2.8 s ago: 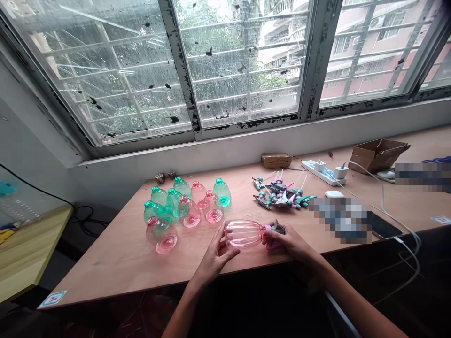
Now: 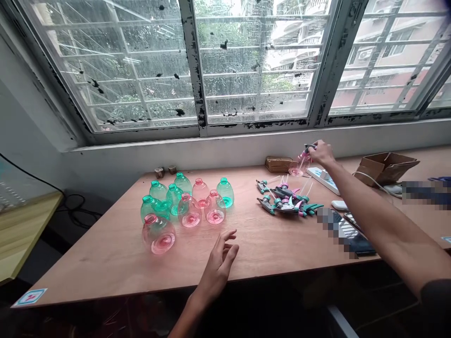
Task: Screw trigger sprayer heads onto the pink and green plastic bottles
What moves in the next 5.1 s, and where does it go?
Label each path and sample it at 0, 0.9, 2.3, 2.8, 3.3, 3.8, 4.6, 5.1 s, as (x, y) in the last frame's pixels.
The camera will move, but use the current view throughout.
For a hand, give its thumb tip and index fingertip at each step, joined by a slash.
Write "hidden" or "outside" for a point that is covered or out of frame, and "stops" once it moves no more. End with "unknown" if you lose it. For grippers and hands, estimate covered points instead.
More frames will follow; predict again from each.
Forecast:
pink plastic bottle: (298, 166) (304, 174) stops
pink plastic bottle: (215, 208) (216, 207) (233, 235) (234, 233) (235, 229) (242, 233) (244, 235) (244, 239)
pink and grey trigger sprayer: hidden hidden hidden hidden (327, 198) (293, 220) (283, 237) (284, 238)
left hand: (236, 245)/(238, 231) (224, 216)/(218, 196) (246, 252)/(227, 220) (246, 250)/(227, 220) (241, 246)/(227, 219) (243, 250)/(233, 219) (245, 250)/(226, 219) (248, 255)/(232, 220)

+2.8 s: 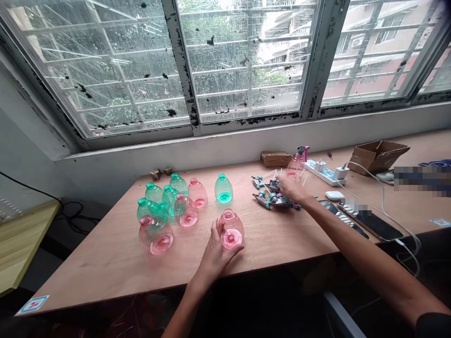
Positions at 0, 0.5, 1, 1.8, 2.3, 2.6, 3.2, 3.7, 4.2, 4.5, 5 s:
pink plastic bottle: (230, 230) (231, 226) (238, 230) (241, 231) (241, 235) stops
pink and grey trigger sprayer: hidden (315, 190) (284, 214) (275, 231) (276, 232) stops
left hand: (241, 246)/(222, 218) (236, 243)/(221, 217) (238, 246)/(226, 216) (240, 246)/(221, 217) (242, 250)/(227, 218) (241, 252)/(222, 216) (243, 254)/(226, 218) (241, 248)/(222, 215) (238, 245)/(222, 216) (246, 260)/(223, 216) (244, 257)/(224, 216)
right hand: (276, 185)/(274, 179) (333, 183)/(315, 181) (288, 207)/(279, 212) (268, 227)/(263, 225) (269, 231)/(265, 228) (266, 236)/(264, 231) stops

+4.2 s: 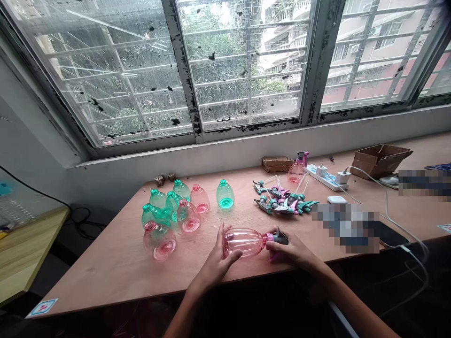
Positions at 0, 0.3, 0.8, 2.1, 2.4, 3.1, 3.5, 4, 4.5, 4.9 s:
left hand: (239, 250)/(224, 221) (247, 265)/(225, 221) (246, 262)/(226, 221) (243, 256)/(226, 221) (242, 253)/(229, 222) (243, 258)/(226, 221) (242, 255)/(225, 220) stops

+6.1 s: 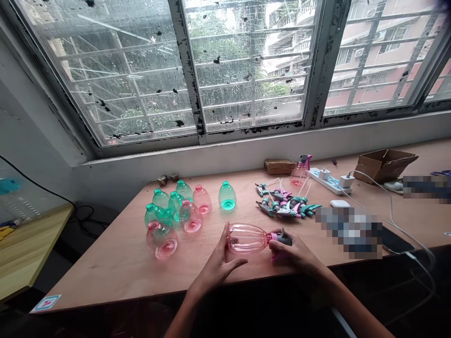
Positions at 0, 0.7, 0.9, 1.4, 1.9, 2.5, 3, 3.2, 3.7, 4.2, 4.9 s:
left hand: (245, 259)/(227, 221) (243, 254)/(230, 223) (245, 259)/(229, 223) (244, 258)/(229, 222) (244, 256)/(229, 221) (241, 251)/(230, 223) (243, 254)/(230, 223) (243, 255)/(229, 223) (242, 254)/(230, 223) (243, 255)/(231, 223) (238, 247)/(230, 225)

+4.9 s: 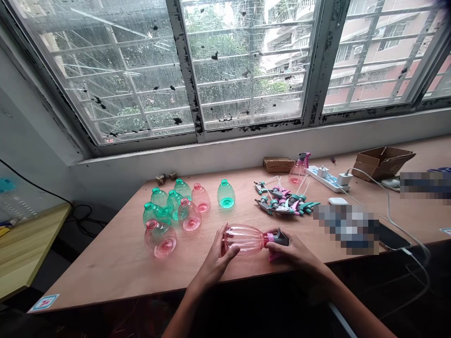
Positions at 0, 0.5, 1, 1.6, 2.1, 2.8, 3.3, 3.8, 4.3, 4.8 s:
left hand: (236, 246)/(229, 223) (229, 237)/(227, 225) (239, 251)/(227, 221) (243, 255)/(228, 221) (242, 254)/(227, 221) (239, 249)/(228, 222) (236, 247)/(227, 221) (242, 257)/(227, 221) (237, 249)/(226, 221) (240, 257)/(226, 222)

